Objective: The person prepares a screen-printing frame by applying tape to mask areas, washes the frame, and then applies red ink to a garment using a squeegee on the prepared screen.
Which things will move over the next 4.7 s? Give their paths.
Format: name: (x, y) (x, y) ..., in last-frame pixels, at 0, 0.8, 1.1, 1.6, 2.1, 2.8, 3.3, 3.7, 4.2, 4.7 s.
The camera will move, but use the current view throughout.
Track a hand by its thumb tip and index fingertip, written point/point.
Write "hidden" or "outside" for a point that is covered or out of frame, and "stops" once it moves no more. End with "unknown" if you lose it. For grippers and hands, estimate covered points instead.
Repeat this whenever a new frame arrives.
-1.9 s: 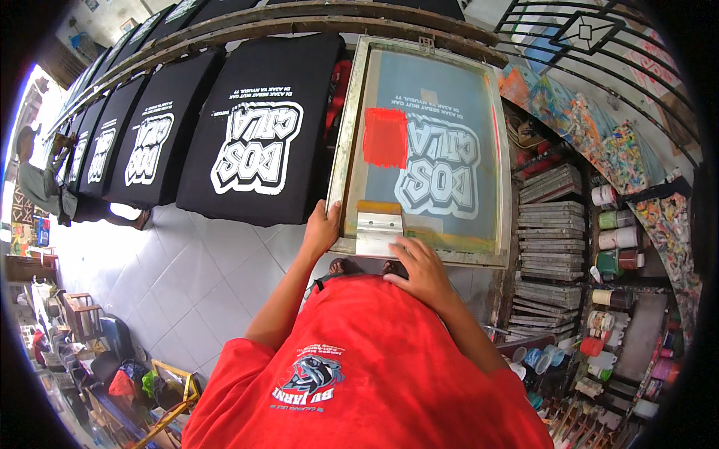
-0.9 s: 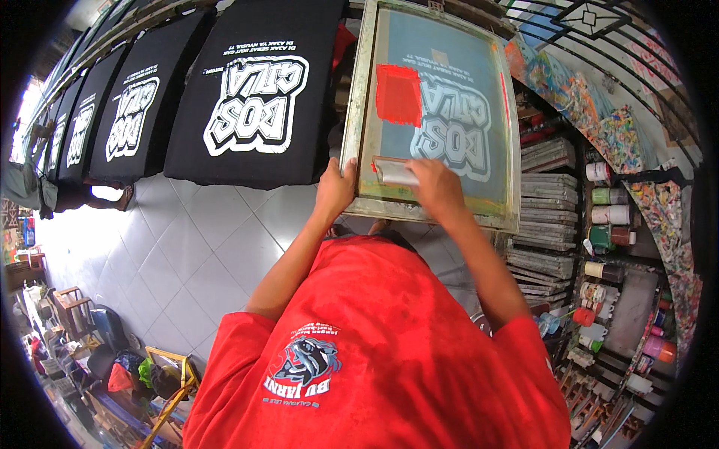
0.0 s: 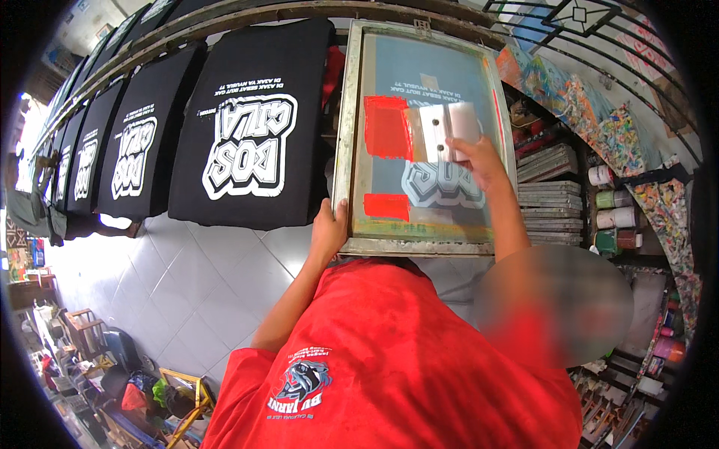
metal-handled squeegee: (442, 132) (369, 209) (392, 227) stops
orange spatula with red ink: hidden (546, 391) (546, 391) (546, 391) (546, 391) (547, 393) (550, 401) (550, 406) (536, 407) (531, 407)
screen-printing frame: (425, 137) (436, 156) (433, 147) (432, 135) stops
left hand: (343, 201)/(335, 209) (325, 188)/(333, 192) (310, 178)/(322, 179) (333, 315)/(327, 316) (369, 307)/(361, 306) (352, 359)/(346, 357) (363, 359)/(356, 356) (372, 357)/(365, 355) (374, 355)/(368, 352) (387, 362)/(383, 355)
right hand: (450, 142)/(449, 134) (381, 242)/(388, 227) (397, 289)/(428, 257) (525, 421)/(528, 421) (548, 412)/(549, 414) (551, 392)/(552, 393) (553, 403)/(553, 403) (553, 410)/(553, 410) (534, 421)/(532, 421) (522, 424)/(521, 424)

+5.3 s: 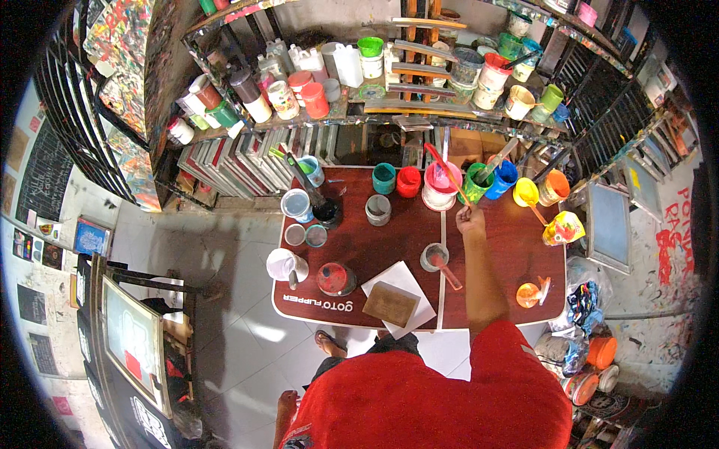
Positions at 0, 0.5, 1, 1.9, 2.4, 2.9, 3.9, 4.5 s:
orange spatula with red ink: (448, 175) (456, 166) (461, 170) (143, 293) (111, 342) (122, 345) (129, 344) (129, 345)
left hand: (294, 392)/(296, 392) (298, 391)/(295, 390) (295, 394)/(296, 395) (303, 443)/(307, 443) (331, 447)/(338, 444) (281, 441)/(287, 439) (270, 443)/(278, 442) (270, 443)/(277, 441)
right hand: (471, 200)/(472, 204) (461, 199)/(462, 200) (442, 204)/(440, 203) (161, 291)/(162, 288) (105, 331)/(104, 328) (115, 332)/(114, 330) (124, 329)/(122, 328) (121, 327)/(122, 328)

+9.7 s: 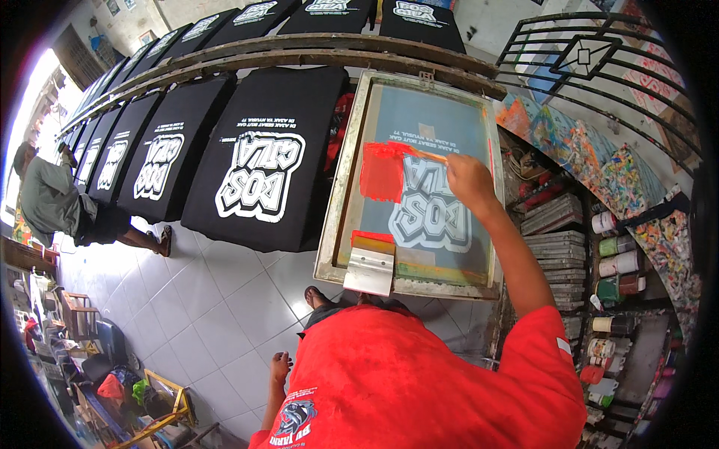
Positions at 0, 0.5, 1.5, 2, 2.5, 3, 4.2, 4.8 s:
orange spatula with red ink: (418, 154) (416, 154) (419, 167) (468, 185) outside outside outside hidden
left hand: (287, 351)/(287, 354) (289, 352)/(288, 353) (280, 347)/(280, 349) (254, 326)/(254, 327) (273, 298)/(272, 299) (303, 341)/(304, 336) (335, 404)/(328, 404) (325, 370)/(322, 366)
right hand: (452, 165)/(454, 167) (452, 165)/(456, 166) (443, 200)/(441, 203) (464, 246)/(461, 253) outside outside outside (492, 422)/(499, 411)

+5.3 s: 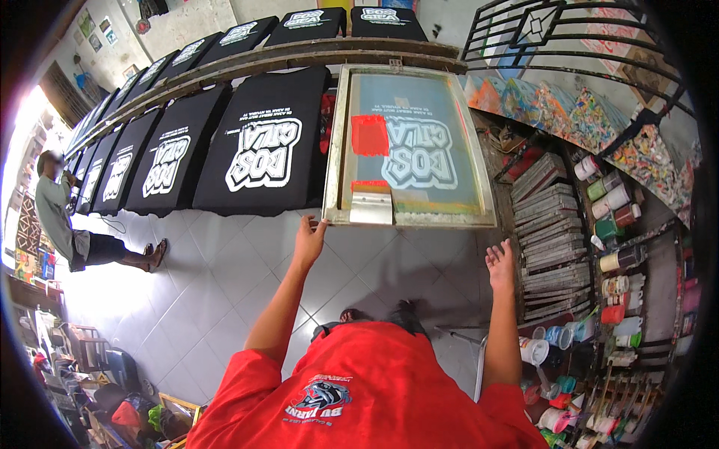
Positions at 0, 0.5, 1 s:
left hand: (324, 220)/(315, 217) (327, 203)/(327, 212) (335, 201)/(332, 209)
right hand: (507, 242)/(502, 242) (501, 216)/(492, 217) (471, 208)/(488, 196)

